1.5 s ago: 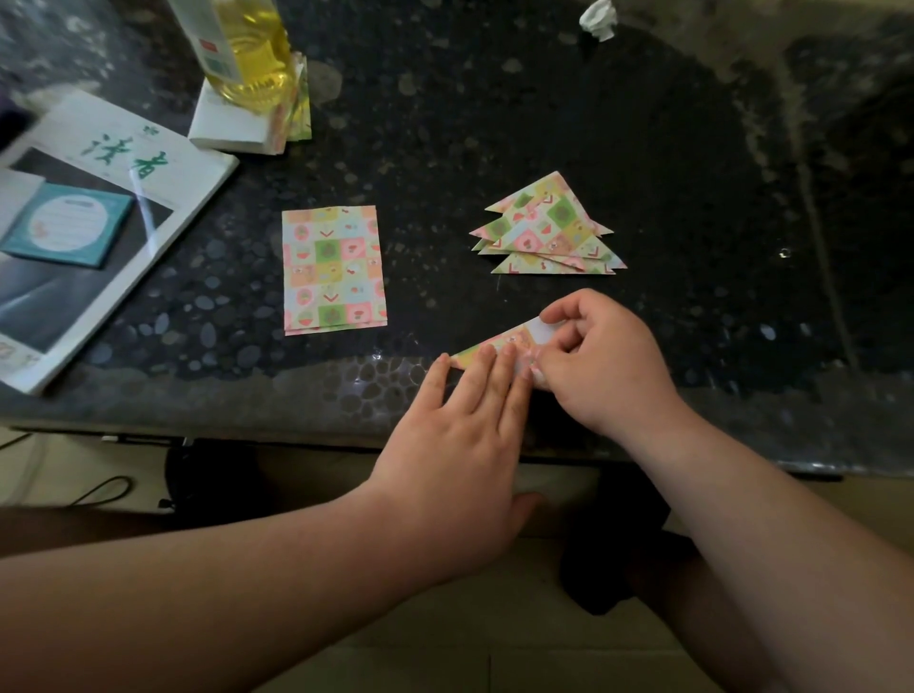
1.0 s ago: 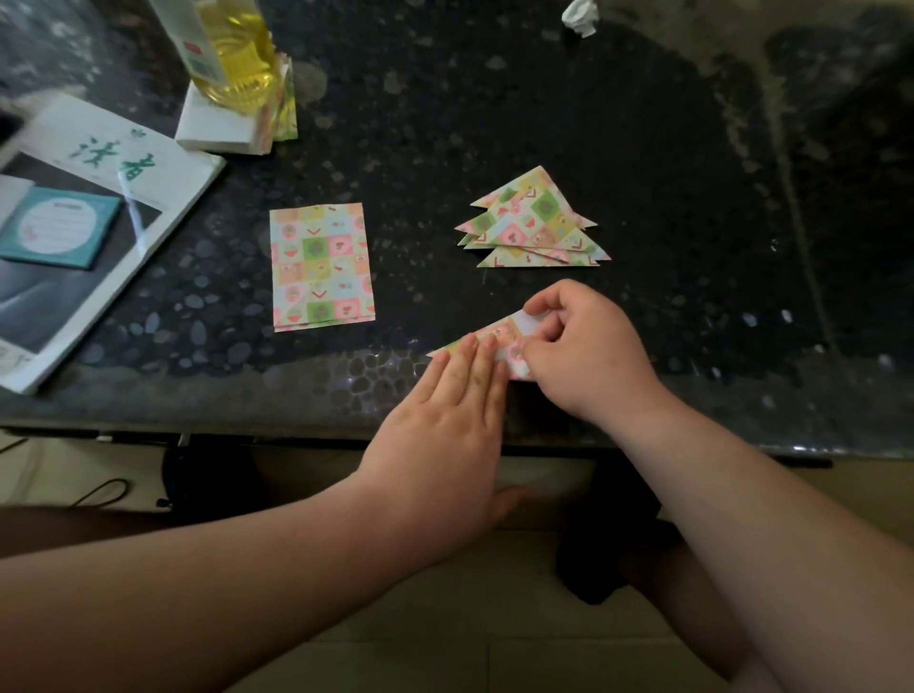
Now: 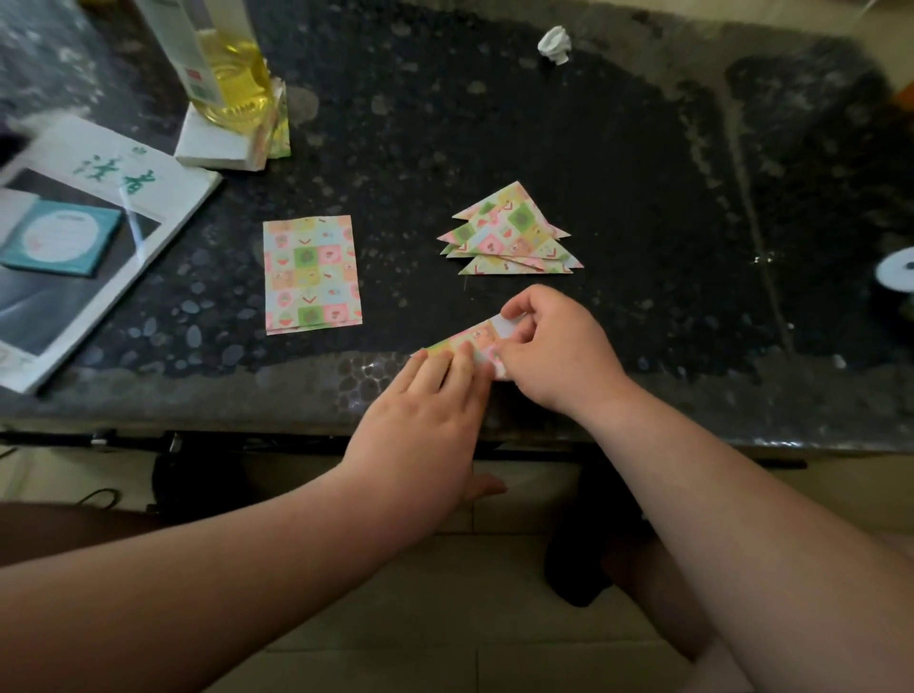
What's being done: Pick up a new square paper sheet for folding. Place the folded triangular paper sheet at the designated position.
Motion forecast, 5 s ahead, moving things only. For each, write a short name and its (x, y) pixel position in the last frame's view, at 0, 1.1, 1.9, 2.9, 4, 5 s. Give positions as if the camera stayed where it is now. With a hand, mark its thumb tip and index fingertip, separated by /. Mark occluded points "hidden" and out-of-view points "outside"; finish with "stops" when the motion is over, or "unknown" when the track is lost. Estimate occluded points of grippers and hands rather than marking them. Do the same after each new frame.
patterned paper folded into a triangle: (483, 342) (488, 344) (494, 346) (495, 341) (507, 348) (476, 348)
left hand: (515, 473)/(491, 344) (510, 502)/(491, 353) (499, 459)/(488, 353) (480, 368)/(463, 380) (520, 458)/(517, 355) (446, 389)/(460, 382)
right hand: (500, 341)/(501, 313) (494, 369)/(503, 378) (513, 379)/(513, 382) (498, 382)/(500, 387) (550, 332)/(561, 319) (505, 418)/(488, 371)

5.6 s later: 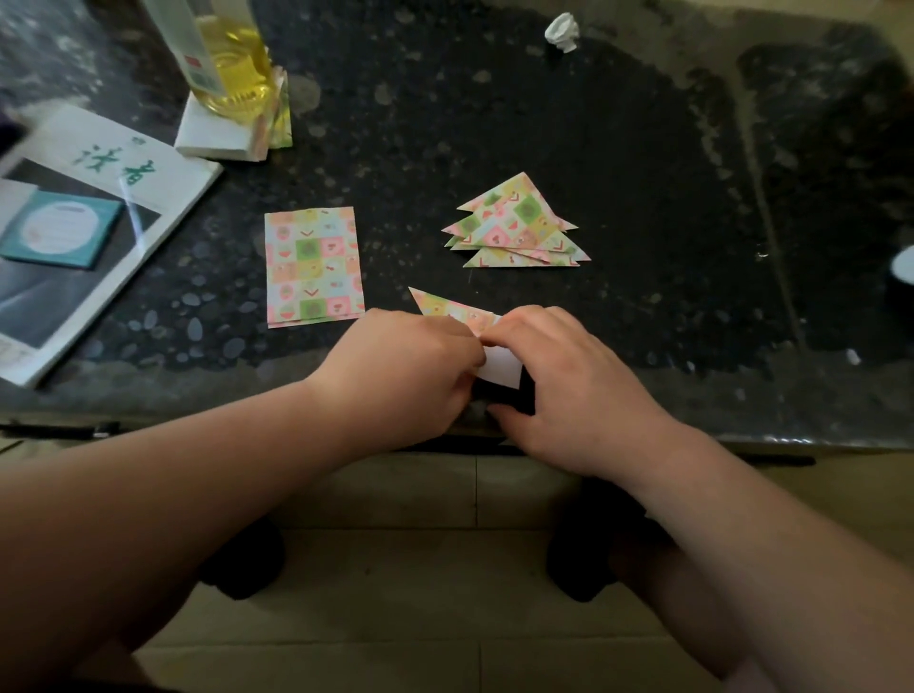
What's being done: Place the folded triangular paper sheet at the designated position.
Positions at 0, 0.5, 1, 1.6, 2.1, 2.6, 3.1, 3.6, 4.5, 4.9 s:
left hand: (464, 369)/(459, 379) (443, 417)/(464, 390) (419, 437)/(459, 395) (444, 460)/(465, 379) stops
right hand: (492, 409)/(477, 335) (498, 401)/(491, 400) (482, 373)/(492, 380) (474, 371)/(486, 380) (486, 371)/(493, 382) (490, 361)/(493, 379) stops

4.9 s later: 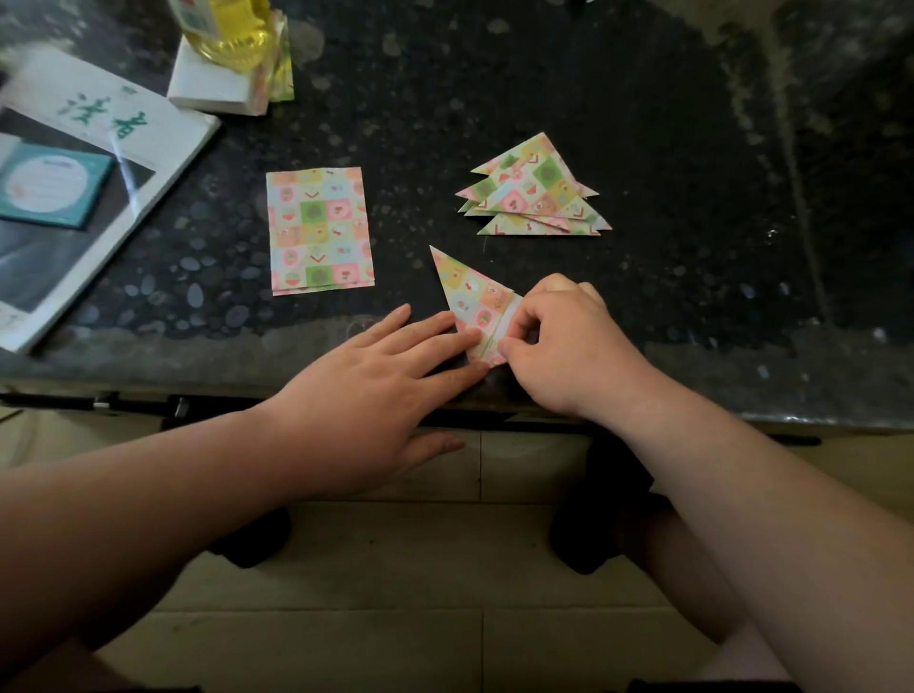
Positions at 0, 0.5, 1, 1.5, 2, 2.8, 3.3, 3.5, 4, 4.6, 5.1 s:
patterned paper folded into a triangle: (480, 306) (479, 305) (480, 308) (480, 305) (480, 304) (490, 311) (493, 312) (498, 320) (504, 304) (493, 315) (493, 318)
left hand: (459, 432)/(476, 355) (485, 446)/(480, 353) (474, 437)/(480, 360) (473, 434)/(478, 368) (488, 428)/(487, 354) (496, 413)/(509, 345) (489, 374)/(475, 349) (501, 369)/(482, 339) (464, 349)/(472, 343) (454, 311)/(458, 300) (440, 341)/(452, 328)
right hand: (501, 332)/(506, 351) (502, 335)/(506, 350) (504, 333)/(508, 351) (500, 333)/(506, 350) (493, 343)/(504, 345) (533, 355)/(543, 357) (508, 309)/(525, 265) (510, 310)/(519, 274) (529, 327)/(536, 303) (504, 324)/(502, 321) (501, 308)/(513, 294)

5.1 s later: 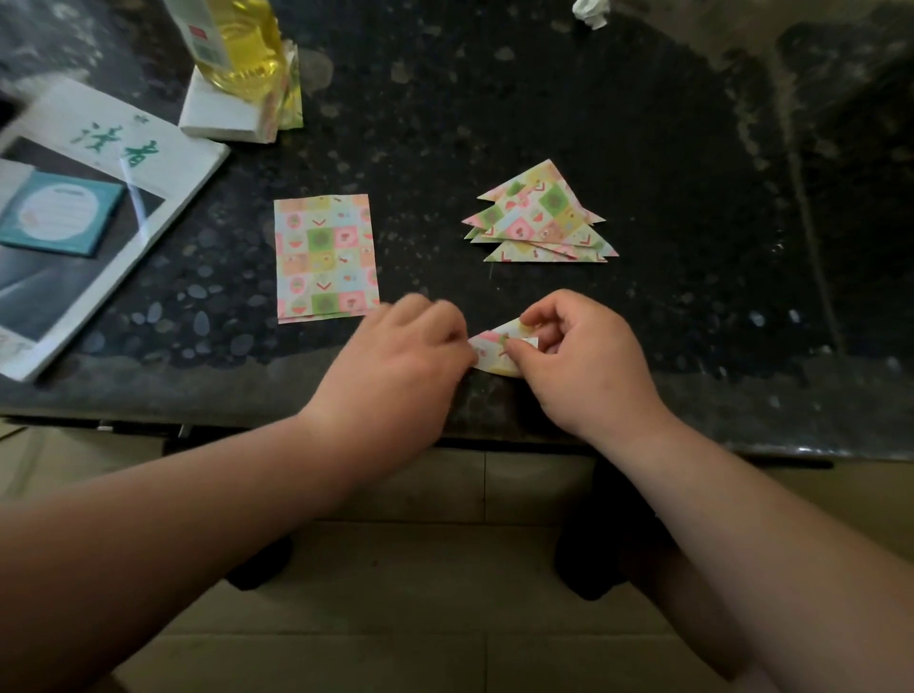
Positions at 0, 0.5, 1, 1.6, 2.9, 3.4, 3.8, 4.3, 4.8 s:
patterned paper folded into a triangle: (500, 347) (505, 348) (516, 343) (519, 342) (502, 345) (501, 349) (503, 333) (514, 215) (511, 177)
left hand: (446, 370)/(458, 358) (511, 471)/(472, 370) (525, 475)/(511, 370) (531, 473)/(504, 335) (495, 465)/(474, 366) (419, 355)/(395, 328) (488, 305)/(483, 334) (465, 265)/(465, 238) (466, 204)/(488, 160)
right hand: (507, 336)/(520, 323) (511, 338)/(518, 331) (519, 365)/(560, 358) (501, 363)/(550, 396) (485, 356)/(521, 361) (498, 366)/(526, 335) (516, 356)/(519, 360) (539, 264)/(537, 247) (526, 178)/(521, 140)

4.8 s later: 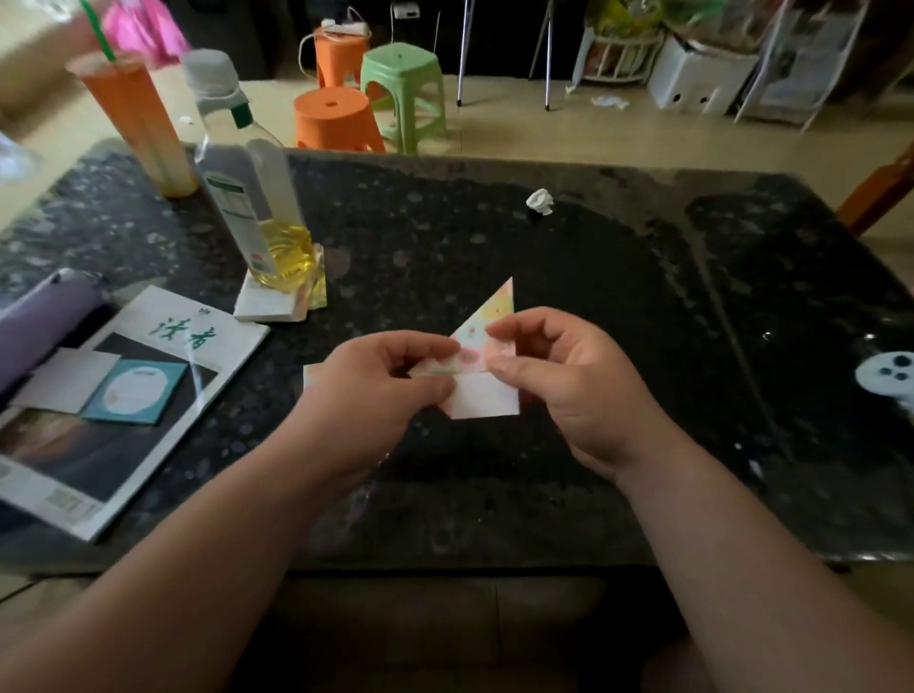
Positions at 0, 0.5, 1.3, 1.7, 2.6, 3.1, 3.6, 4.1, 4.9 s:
patterned paper folded into a triangle: (481, 360) (455, 365) (465, 360) (475, 335) (482, 354) (468, 370) (478, 421) (466, 467) (458, 473)
left hand: (451, 379)/(465, 349) (423, 360)/(433, 342) (428, 375)/(423, 373) (434, 370)/(451, 368) (465, 373)/(459, 383) (459, 396)/(436, 383) (453, 418)/(448, 432) (434, 484)/(442, 470) (497, 658)/(483, 480)
right hand: (492, 361)/(485, 338) (474, 376)/(466, 309) (446, 426)/(433, 392) (472, 366)/(460, 371) (478, 374)/(501, 336) (495, 339)/(475, 373) (474, 447)/(479, 418) (479, 519)/(434, 437) (498, 460)/(482, 411)

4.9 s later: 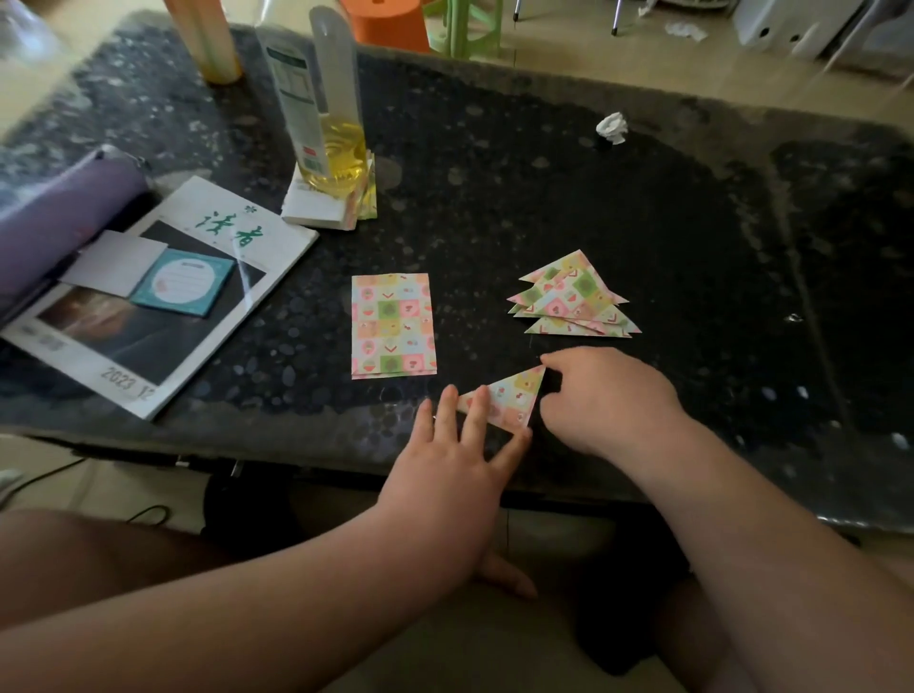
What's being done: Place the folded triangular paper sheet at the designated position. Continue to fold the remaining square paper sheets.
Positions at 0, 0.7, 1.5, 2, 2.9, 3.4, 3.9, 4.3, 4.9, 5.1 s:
patterned paper folded into a triangle: (510, 399) (502, 390) (508, 391) (532, 401) (537, 321) (578, 298) stops
flat patterned paper sheet: (393, 324) (393, 324) (393, 324) (393, 324) (393, 324) (393, 324) (393, 324) (357, 299) stops
left hand: (536, 573)/(534, 409) (494, 368)/(498, 366) (503, 361)/(507, 369) (503, 364)/(513, 370) (497, 334)/(489, 325) (400, 314)/(383, 297) (381, 345)/(380, 318) (404, 355)/(380, 313) (415, 370)/(379, 317) (416, 371)/(378, 316)
right hand: (552, 391)/(536, 342) (514, 363)/(514, 375) (605, 364)/(604, 372) (539, 377)/(541, 383) (553, 318)/(552, 317) (610, 292)/(640, 295) (435, 301)/(430, 301) (419, 308)/(417, 304) (426, 362)/(413, 317) (426, 369)/(418, 306)

